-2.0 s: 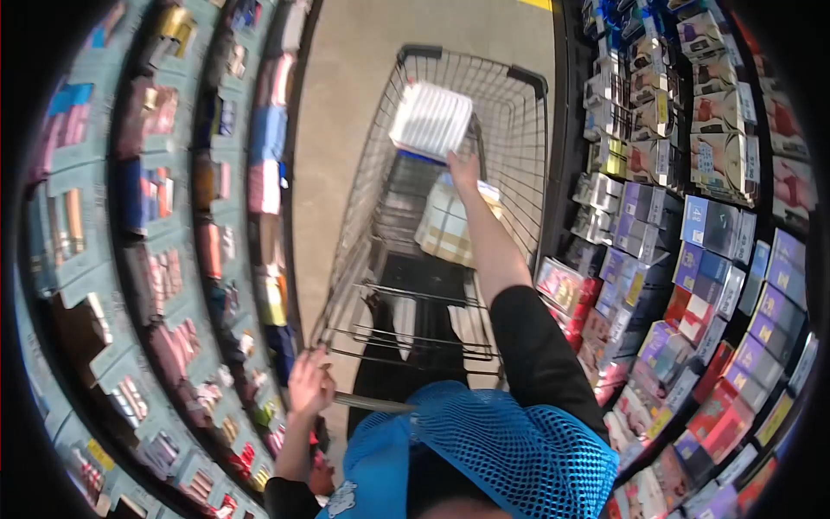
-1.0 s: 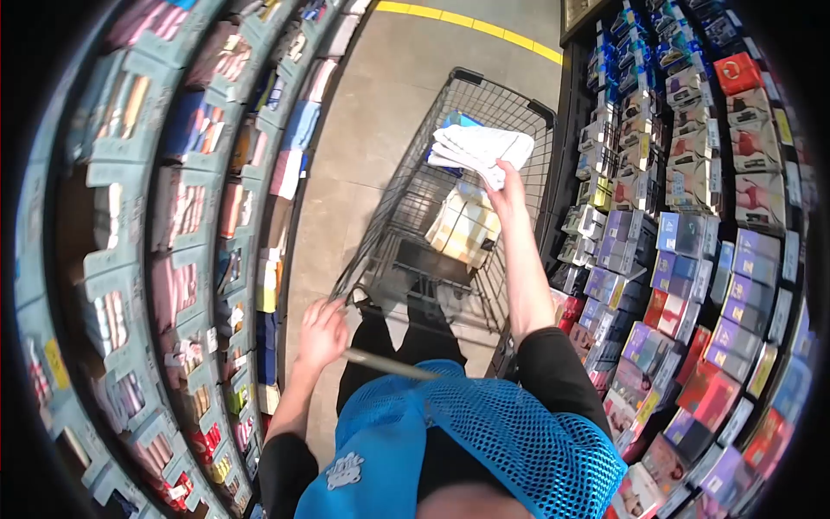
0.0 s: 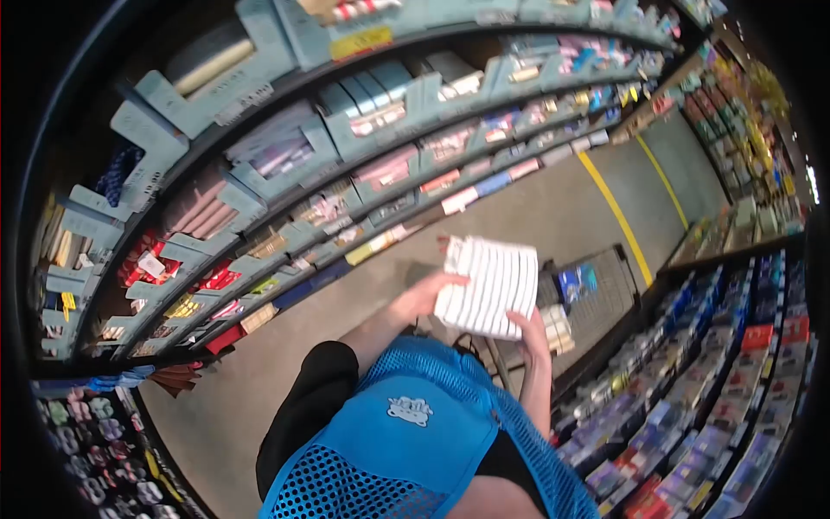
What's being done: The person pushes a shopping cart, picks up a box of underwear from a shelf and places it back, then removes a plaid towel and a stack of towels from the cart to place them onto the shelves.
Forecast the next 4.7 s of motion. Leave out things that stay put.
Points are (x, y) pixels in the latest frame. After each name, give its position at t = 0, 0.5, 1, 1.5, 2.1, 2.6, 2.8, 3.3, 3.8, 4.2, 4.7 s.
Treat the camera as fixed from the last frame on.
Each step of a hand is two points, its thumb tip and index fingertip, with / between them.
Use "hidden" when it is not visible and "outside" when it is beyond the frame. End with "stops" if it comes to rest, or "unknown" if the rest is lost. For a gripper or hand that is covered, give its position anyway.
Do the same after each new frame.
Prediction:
stack of white striped towels: (489, 287) (487, 284) (456, 327) (398, 329) (339, 367) (397, 351) (443, 324) (534, 255) (564, 143) (572, 107) (642, 128)
black wire shopping cart: (573, 311) (573, 311) (573, 311) (595, 324) (585, 337) (607, 318) (621, 303) (650, 275) (661, 241) (665, 225) (686, 211)
left hand: (468, 277)/(478, 273) (464, 292)/(463, 270) (441, 347)/(425, 320) (378, 356)/(366, 324) (313, 392)/(308, 361) (370, 378)/(359, 343) (419, 356)/(405, 322) (516, 278)/(503, 248) (551, 153)/(541, 135) (564, 113)/(550, 100) (641, 127)/(628, 118)
right hand: (509, 312)/(513, 289) (525, 275)/(513, 258) (511, 274)/(495, 265) (527, 307)/(537, 295) (544, 356)/(539, 363) (562, 312)/(554, 322) (579, 290)/(570, 300) (620, 262)/(613, 274) (646, 246)/(642, 261) (659, 235)/(655, 245) (671, 212)/(665, 226)

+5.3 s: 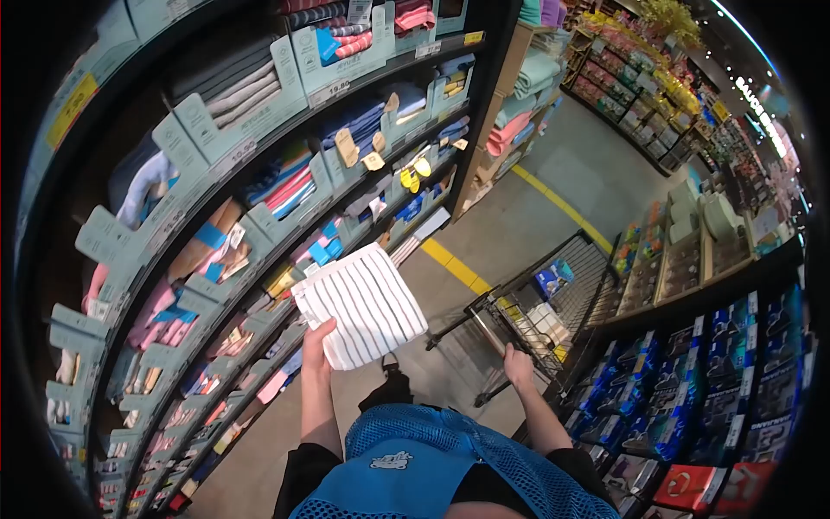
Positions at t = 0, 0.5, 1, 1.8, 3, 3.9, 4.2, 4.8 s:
stack of white striped towels: (362, 306) (391, 273) (401, 311) outside outside outside outside hidden
black wire shopping cart: (543, 309) (561, 270) (575, 250) (558, 306) (454, 398) (365, 488) (328, 496) outside
left hand: (331, 322)/(331, 302) (380, 281)/(370, 264) (391, 332)/(372, 319) outside outside outside unknown
right hand: (510, 344)/(509, 360) (532, 304)/(520, 318) (537, 258)/(530, 275) (532, 314)/(531, 322) (429, 403)/(438, 410) (351, 489)/(359, 491) (306, 484)/(315, 486) outside

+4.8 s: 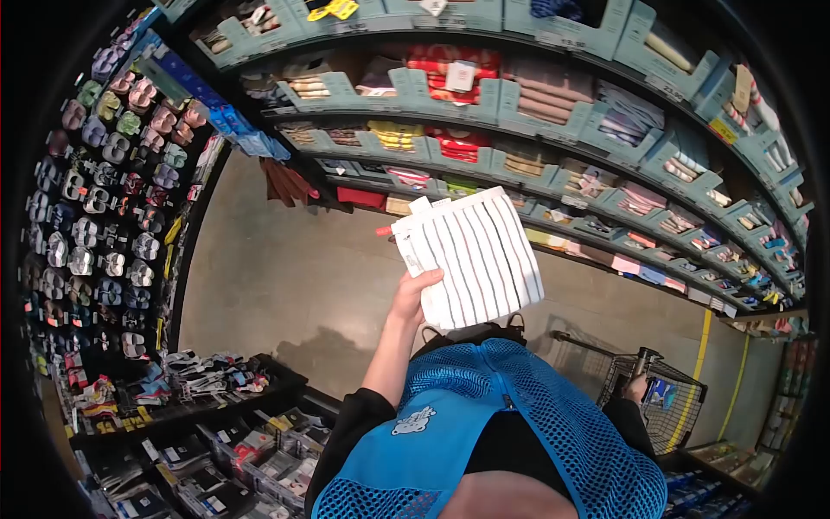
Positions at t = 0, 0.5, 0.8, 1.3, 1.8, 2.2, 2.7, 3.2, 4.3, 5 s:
stack of white striped towels: (469, 258) (342, 249) (294, 228) (272, 216) (291, 233) (314, 259) (360, 352) (478, 359) (679, 295) (702, 253)
black wire shopping cart: (655, 400) (621, 391) (596, 363) (545, 371) (474, 383) (484, 406) (539, 434) (601, 427) (669, 407) (689, 393)
left hand: (437, 274)/(445, 249) (318, 268)/(329, 244) (273, 246)/(280, 228) (251, 224)/(263, 211) (266, 231)/(286, 221) (289, 249)/(312, 240) (336, 359)/(356, 336) (444, 355)/(482, 327) (668, 296)/(667, 273) (694, 247)/(690, 237)
right hand: (644, 372)/(630, 377) (606, 348)/(595, 352) (571, 293)/(566, 300) (507, 332)/(513, 341) (409, 353)/(413, 360) (416, 383)/(419, 387) (475, 429)/(475, 429) (548, 438)/(543, 441) (651, 392)/(639, 401) (677, 379)/(668, 384)

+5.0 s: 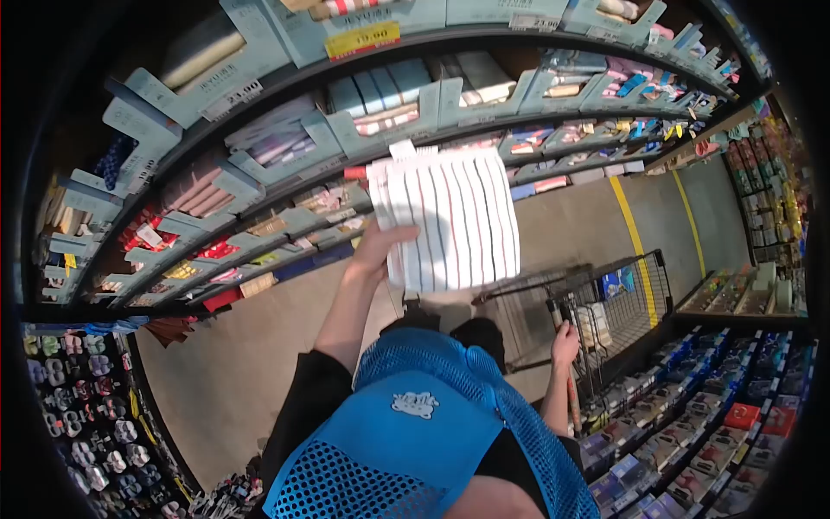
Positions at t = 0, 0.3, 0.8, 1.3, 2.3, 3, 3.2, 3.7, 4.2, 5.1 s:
stack of white striped towels: (445, 219) (471, 214) (496, 243) (514, 232) (497, 226) (485, 230) (481, 224) (452, 225) (456, 237) (452, 241)
left hand: (415, 229)/(418, 208) (438, 221)/(444, 199) (479, 245)/(470, 223) (501, 241)/(497, 201) (445, 200)/(464, 198) (426, 199)/(465, 194) (419, 203)/(451, 197) (366, 182)/(377, 181) (279, 113)/(295, 117) (374, 200)/(397, 195)
right hand: (567, 321)/(561, 328) (567, 274)/(556, 279) (528, 241)/(523, 216) (526, 228)/(503, 225) (495, 232)/(497, 206) (518, 234)/(549, 205) (512, 228)/(548, 200) (478, 227)/(483, 208) (474, 239)/(483, 217) (472, 247)/(472, 208)

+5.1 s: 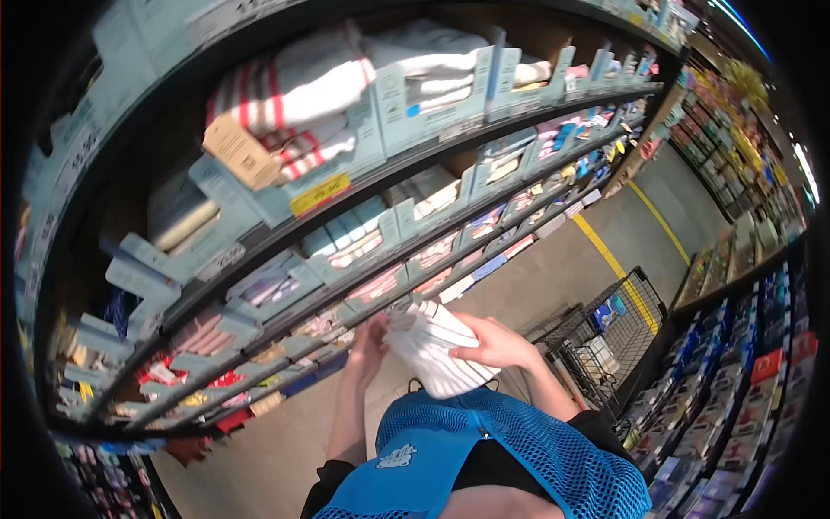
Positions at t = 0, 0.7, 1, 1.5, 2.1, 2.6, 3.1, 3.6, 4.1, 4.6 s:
stack of white striped towels: (438, 348) (498, 325) (494, 325) (489, 339) (580, 306) (604, 240) (623, 192) (655, 192) (661, 182) (664, 155)
black wire shopping cart: (606, 337) (606, 337) (606, 337) (604, 337) (640, 310) (658, 276) (665, 259) (678, 248) (684, 240) (687, 229)
left hand: (363, 326)/(381, 315) (469, 325)/(475, 315) (470, 334)/(473, 319) (466, 348)/(469, 332) (573, 316)/(563, 301) (599, 246)/(589, 236) (617, 194)/(608, 187) (654, 193)/(643, 187) (663, 184)/(651, 177) (664, 155)/(654, 151)
right hand: (455, 353)/(447, 319) (526, 315)/(518, 311) (573, 361)/(585, 351) (571, 365)/(570, 376) (618, 327)/(614, 337) (651, 291)/(647, 302) (661, 269)/(658, 276) (670, 246)/(666, 252) (675, 229)/(672, 234) (679, 222)/(677, 225)

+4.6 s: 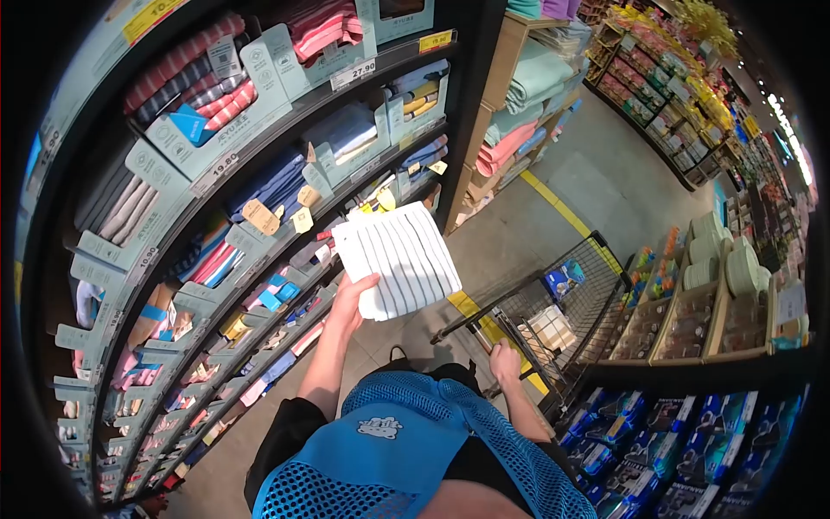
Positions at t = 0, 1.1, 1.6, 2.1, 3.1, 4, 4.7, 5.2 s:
stack of white striped towels: (398, 261) (451, 245) (349, 259) (343, 357) outside outside outside outside
black wire shopping cart: (558, 311) (591, 263) (579, 267) (571, 285) (561, 317) (413, 466) outside hidden
left hand: (376, 278)/(373, 255) (449, 252)/(426, 235) (354, 312)/(336, 268) (346, 379)/(317, 357) outside outside outside/(160, 511) outside
right hand: (497, 345)/(498, 346) (547, 273)/(543, 276) (546, 272)/(544, 272) (529, 288)/(523, 290) (523, 330)/(523, 330) (363, 479)/(381, 477) (249, 489)/(259, 490) unknown

